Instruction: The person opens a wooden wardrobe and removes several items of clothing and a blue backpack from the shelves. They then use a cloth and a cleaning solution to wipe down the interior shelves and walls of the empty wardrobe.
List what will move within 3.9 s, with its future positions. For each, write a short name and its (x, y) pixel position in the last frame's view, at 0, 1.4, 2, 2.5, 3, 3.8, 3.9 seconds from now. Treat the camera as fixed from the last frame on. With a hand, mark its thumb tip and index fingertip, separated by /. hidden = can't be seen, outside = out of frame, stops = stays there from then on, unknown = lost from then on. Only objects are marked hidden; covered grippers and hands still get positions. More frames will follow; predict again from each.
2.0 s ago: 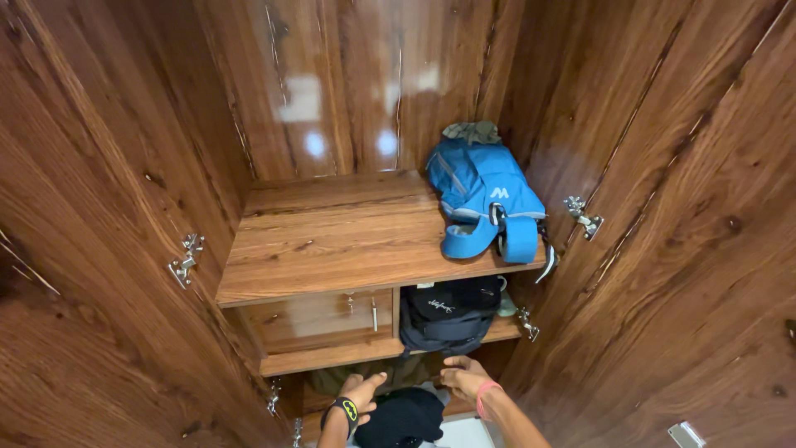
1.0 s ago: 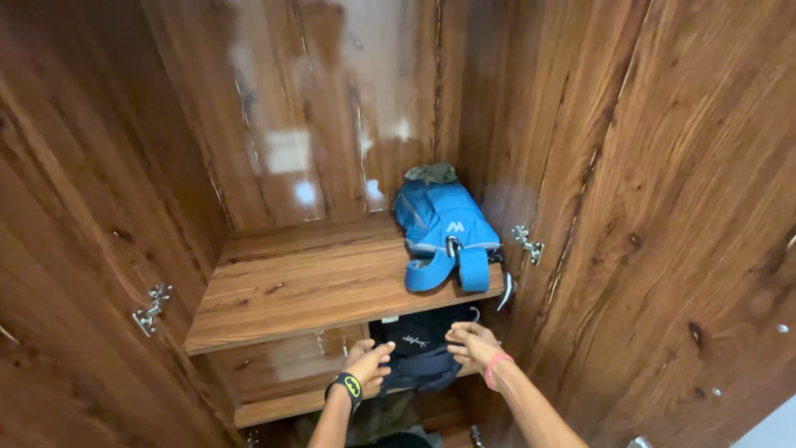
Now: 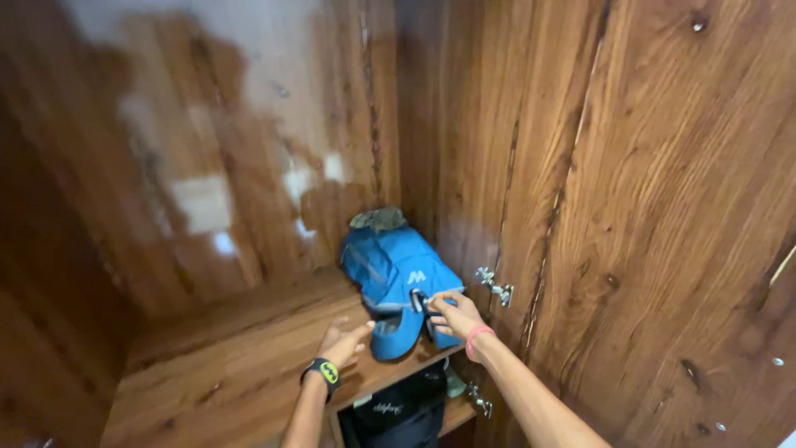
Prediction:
blue backpack: (398, 271) (398, 271) (413, 280) (414, 283) (401, 296) (394, 341) (394, 348)
grey-green checked cloth: (378, 220) (378, 220) (400, 229) (399, 236) (389, 263) (337, 345) (336, 349)
left hand: (371, 325)/(344, 317) (416, 249)/(402, 232) (410, 255)/(399, 237) (407, 253)/(397, 240) (393, 272)/(371, 255) (356, 358)/(337, 361) (354, 362)/(332, 355)
right hand: (432, 301)/(432, 302) (415, 271)/(423, 250) (419, 272)/(431, 252) (421, 281)/(429, 257) (411, 295)/(419, 269) (408, 340)/(422, 317) (411, 348)/(424, 325)

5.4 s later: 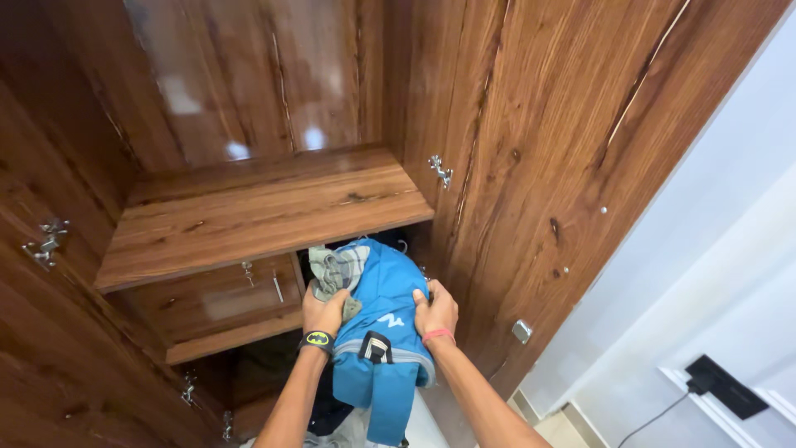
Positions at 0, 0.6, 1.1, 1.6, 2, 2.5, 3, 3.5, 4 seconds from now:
blue backpack: (383, 314) (392, 347) (396, 363) (400, 382) (408, 385) stops
grey-green checked cloth: (336, 271) (348, 304) (360, 329) (366, 353) (381, 359) (398, 364) (391, 374) (397, 378) (389, 388)
left hand: (345, 290)/(335, 280) (356, 320)/(342, 310) (366, 346)/(356, 342) (372, 365)/(362, 362) (385, 373)/(375, 367) (395, 376)/(388, 361) (386, 387)/(378, 374) (402, 383)/(380, 371) (384, 362)/(358, 352)
right hand: (416, 292)/(422, 292) (422, 322)/(428, 324) (423, 340)/(429, 343) (422, 361)/(427, 365) (431, 372)/(437, 376) (439, 386)/(443, 394) (423, 400)/(420, 394) (415, 396)/(416, 387) (407, 374)/(409, 365)

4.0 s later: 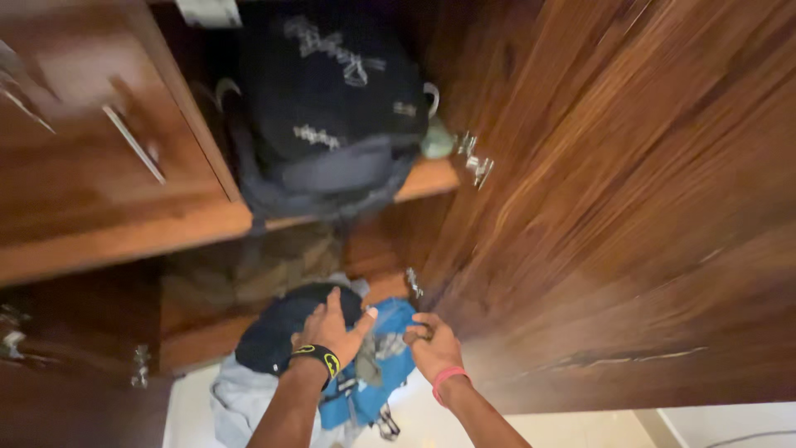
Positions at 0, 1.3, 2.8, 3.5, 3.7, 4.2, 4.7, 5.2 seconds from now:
black Skybags backpack: (326, 118) (326, 118) (360, 128) (402, 3) hidden hidden outside outside
left hand: (374, 313)/(333, 288) (342, 180)/(286, 103) (354, 214)/(338, 173) (411, 238)/(375, 129) (426, 240)/(379, 88) (306, 404)/(203, 239) outside (157, 412)/(122, 388)
right hand: (411, 335)/(416, 319) (399, 188)/(411, 157) (432, 190)/(431, 146) (593, 196)/(614, 81) (664, 199)/(720, 50) (600, 293)/(623, 169) (325, 436)/(304, 370) (243, 309)/(193, 279)

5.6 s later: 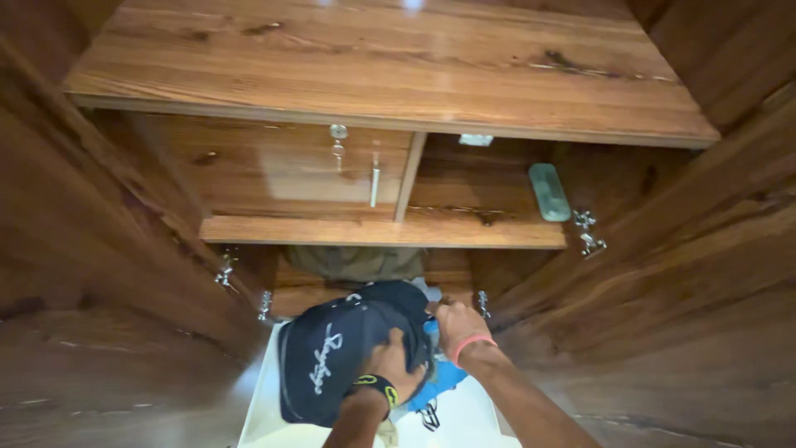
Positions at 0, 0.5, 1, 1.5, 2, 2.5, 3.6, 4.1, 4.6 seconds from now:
grey-green checked cloth: (444, 371) (444, 371) (444, 371) (444, 371) (444, 371) (444, 371) (444, 371) (477, 361) (478, 361)
black Skybags backpack: (342, 355) (398, 368) stops
left hand: (422, 368)/(397, 338) (412, 353)/(388, 315) (432, 302)/(394, 244) (494, 198)/(447, 73) (545, 204)/(496, 81) (502, 307)/(484, 228) (473, 368)/(466, 327) (471, 405)/(474, 365) (481, 372)/(472, 326)
right hand: (451, 328)/(429, 309) (454, 348)/(438, 314) (508, 321)/(489, 270) (699, 255)/(682, 166) (732, 294)/(707, 194) (604, 349)/(597, 284) (493, 379)/(494, 348) (477, 420)/(473, 383) (501, 355)/(500, 347)

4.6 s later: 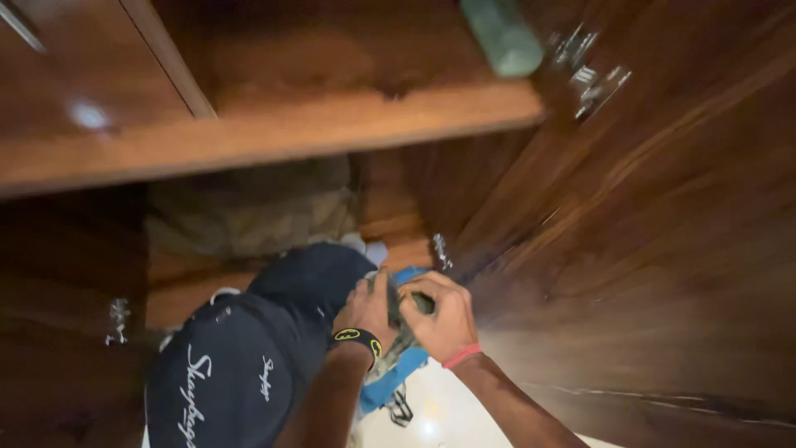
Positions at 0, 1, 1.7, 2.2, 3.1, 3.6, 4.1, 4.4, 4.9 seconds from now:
grey-green checked cloth: (400, 311) (434, 118) (378, 117) (369, 172) (287, 343) (294, 357) (283, 388) (285, 423) (317, 373)
translucent green spectacle case: (500, 31) (500, 31) (460, 43) (427, 92) (336, 262) (318, 284) (290, 318) (282, 355) (307, 329)
left hand: (397, 326)/(382, 268) (415, 100)/(393, 70) (322, 92)/(318, 107) (340, 109)/(320, 90) (290, 259)/(299, 252) (290, 286)/(279, 266) (273, 325)/(260, 315) (275, 372)/(252, 365) (316, 321)/(295, 287)
right hand: (409, 301)/(408, 291) (471, 106)/(505, 61) (481, 109)/(498, 29) (466, 152)/(455, 83) (401, 285)/(387, 226) (381, 306)/(370, 253) (348, 331)/(341, 281) (335, 362)/(332, 315) (349, 365)/(369, 340)

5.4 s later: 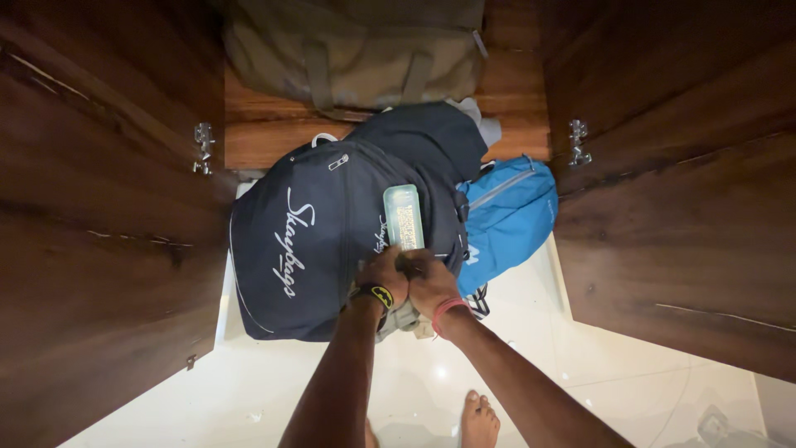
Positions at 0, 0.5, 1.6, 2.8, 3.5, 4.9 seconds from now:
grey-green checked cloth: (400, 314) (379, 311) (521, 153) hidden hidden hidden
left hand: (401, 270)/(399, 251) (362, 257)/(340, 241) outside unknown
right hand: (406, 263)/(402, 258) (388, 280)/(386, 260) unknown

